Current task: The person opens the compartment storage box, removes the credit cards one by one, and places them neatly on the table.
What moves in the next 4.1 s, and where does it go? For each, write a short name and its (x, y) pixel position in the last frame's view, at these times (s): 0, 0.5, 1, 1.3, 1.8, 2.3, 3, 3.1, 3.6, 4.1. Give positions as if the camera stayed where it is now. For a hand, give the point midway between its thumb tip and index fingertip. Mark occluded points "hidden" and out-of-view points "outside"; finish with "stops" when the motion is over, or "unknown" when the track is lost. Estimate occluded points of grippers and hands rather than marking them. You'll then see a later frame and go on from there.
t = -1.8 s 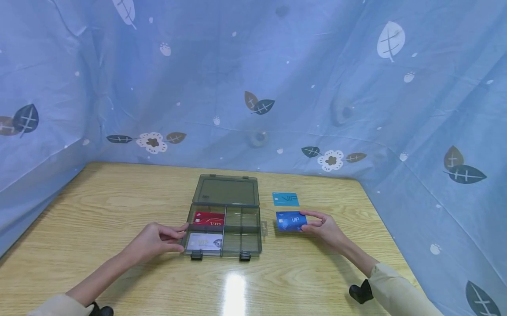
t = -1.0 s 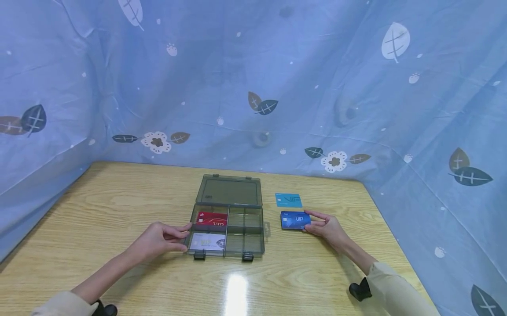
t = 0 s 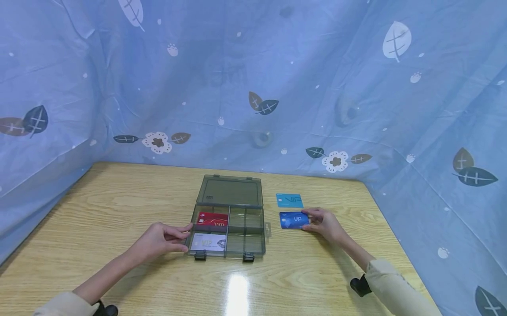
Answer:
right hand: (304, 220) (305, 221) (303, 222) (303, 221) (304, 219) (307, 215) (274, 233) (264, 234) (231, 238) (219, 242)

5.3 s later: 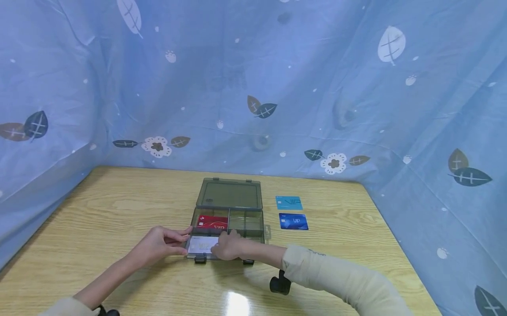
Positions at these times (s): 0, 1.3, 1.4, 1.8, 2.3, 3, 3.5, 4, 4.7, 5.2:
white VIP card: (205, 245) (207, 240) (209, 239) (215, 236) (224, 233) (241, 239) (253, 241) (266, 246) (284, 249) (298, 255)
right hand: (217, 244) (212, 241) (213, 240) (221, 240) (234, 236) (250, 241) (263, 244) (277, 250) (295, 251) (307, 256)

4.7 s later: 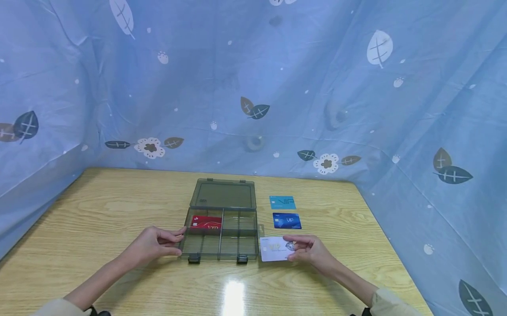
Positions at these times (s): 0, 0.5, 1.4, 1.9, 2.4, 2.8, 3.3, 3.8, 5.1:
white VIP card: (278, 248) (291, 254) (297, 244) (295, 243) stops
right hand: (289, 250) (301, 255) (307, 246) (303, 245) (300, 244) (299, 243) (299, 243) (303, 239) (267, 218)

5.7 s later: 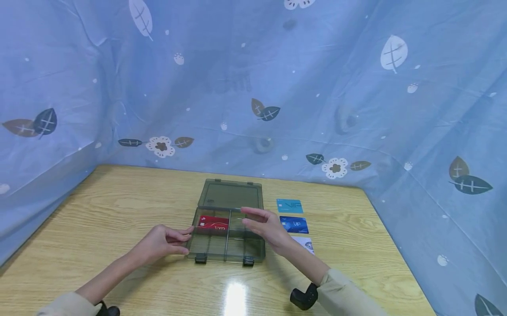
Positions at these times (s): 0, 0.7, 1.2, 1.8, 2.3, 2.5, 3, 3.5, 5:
red VIP card: (214, 224) (214, 224) (214, 224) (212, 223) (211, 223) (211, 223) (211, 219) (212, 219) (257, 222)
right hand: (243, 216) (227, 219) (223, 224) (222, 229) unknown

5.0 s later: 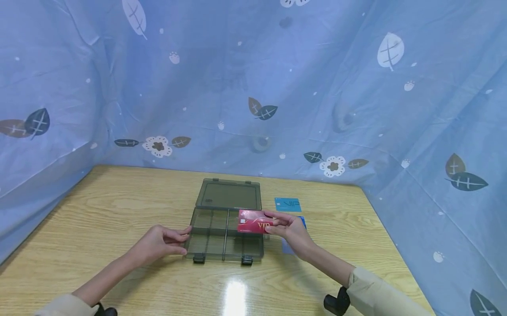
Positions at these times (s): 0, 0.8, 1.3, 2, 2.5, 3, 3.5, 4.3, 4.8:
red VIP card: (255, 221) (277, 246) (292, 261) (308, 278) (309, 274) (306, 274) (305, 273) (303, 271) (302, 270)
right hand: (266, 222) (287, 246) (302, 261) (320, 276) (322, 274) (318, 274) (316, 274) (313, 271) (312, 270)

